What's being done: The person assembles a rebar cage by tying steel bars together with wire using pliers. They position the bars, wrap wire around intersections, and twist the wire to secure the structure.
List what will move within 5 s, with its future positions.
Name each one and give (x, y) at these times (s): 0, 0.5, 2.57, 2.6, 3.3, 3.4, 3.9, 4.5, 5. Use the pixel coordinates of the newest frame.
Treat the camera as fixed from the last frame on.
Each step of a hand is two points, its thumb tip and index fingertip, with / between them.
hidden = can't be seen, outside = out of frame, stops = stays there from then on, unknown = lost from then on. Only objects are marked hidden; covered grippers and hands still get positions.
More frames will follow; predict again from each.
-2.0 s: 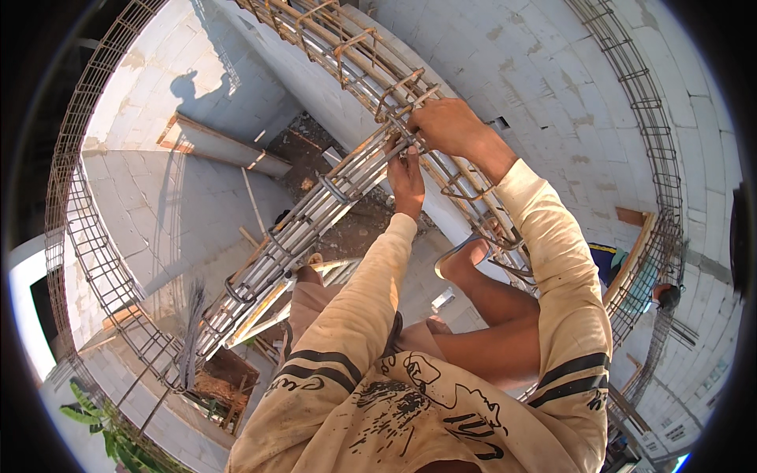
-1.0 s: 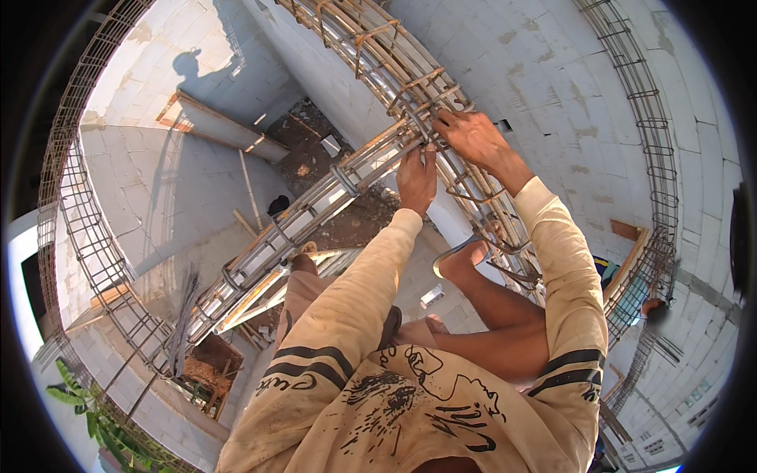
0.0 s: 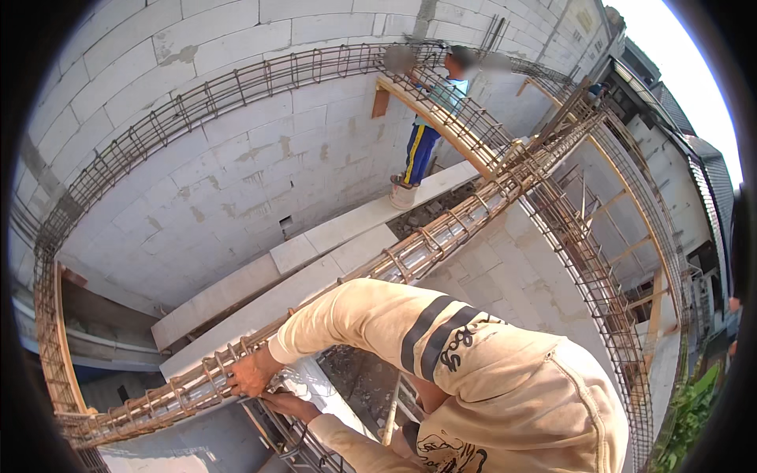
right hand: (256, 386)/(251, 383) (252, 394)/(245, 391) (246, 400)/(236, 394) (246, 400)/(237, 394) (244, 387)/(238, 383) (245, 385)/(240, 382) (245, 392)/(236, 389) (238, 396)/(231, 395) (259, 389)/(248, 386)

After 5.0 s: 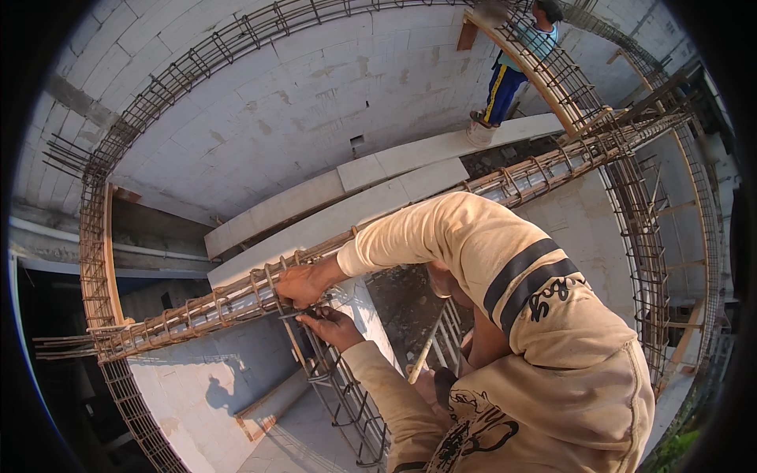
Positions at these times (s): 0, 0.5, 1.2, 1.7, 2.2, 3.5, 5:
long metal tying pliers: hidden hidden hidden hidden (447, 222) (446, 240) (512, 189)
left hand: (304, 312)/(304, 306) (318, 311)/(313, 310) (311, 320)/(313, 314) (286, 314)/(285, 318) (288, 298)/(297, 301) (295, 299)/(304, 305) (303, 294)/(315, 302)
right hand: (303, 306)/(293, 301) (308, 299)/(299, 295) (322, 309)/(312, 304) (301, 301)/(308, 300) (297, 293)/(307, 289) (444, 248)/(455, 245) (518, 184)/(515, 165)

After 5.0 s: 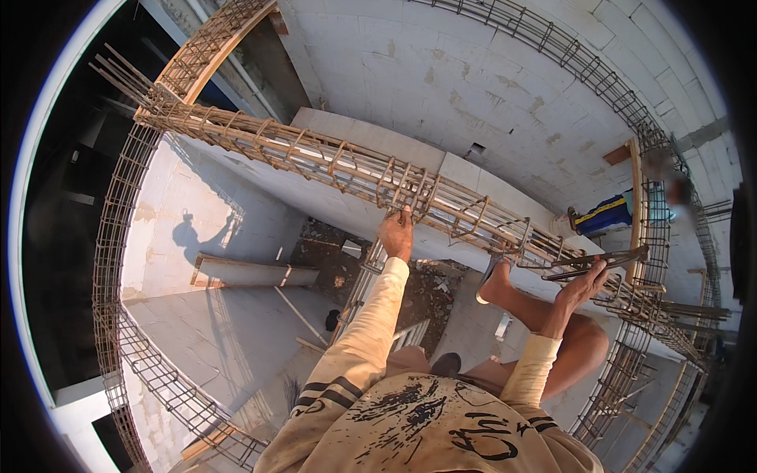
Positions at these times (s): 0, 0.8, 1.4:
long metal tying pliers: (595, 263) (468, 209) (456, 205)
right hand: (603, 261)/(605, 252) (502, 233)/(483, 213) (483, 233)/(460, 222)

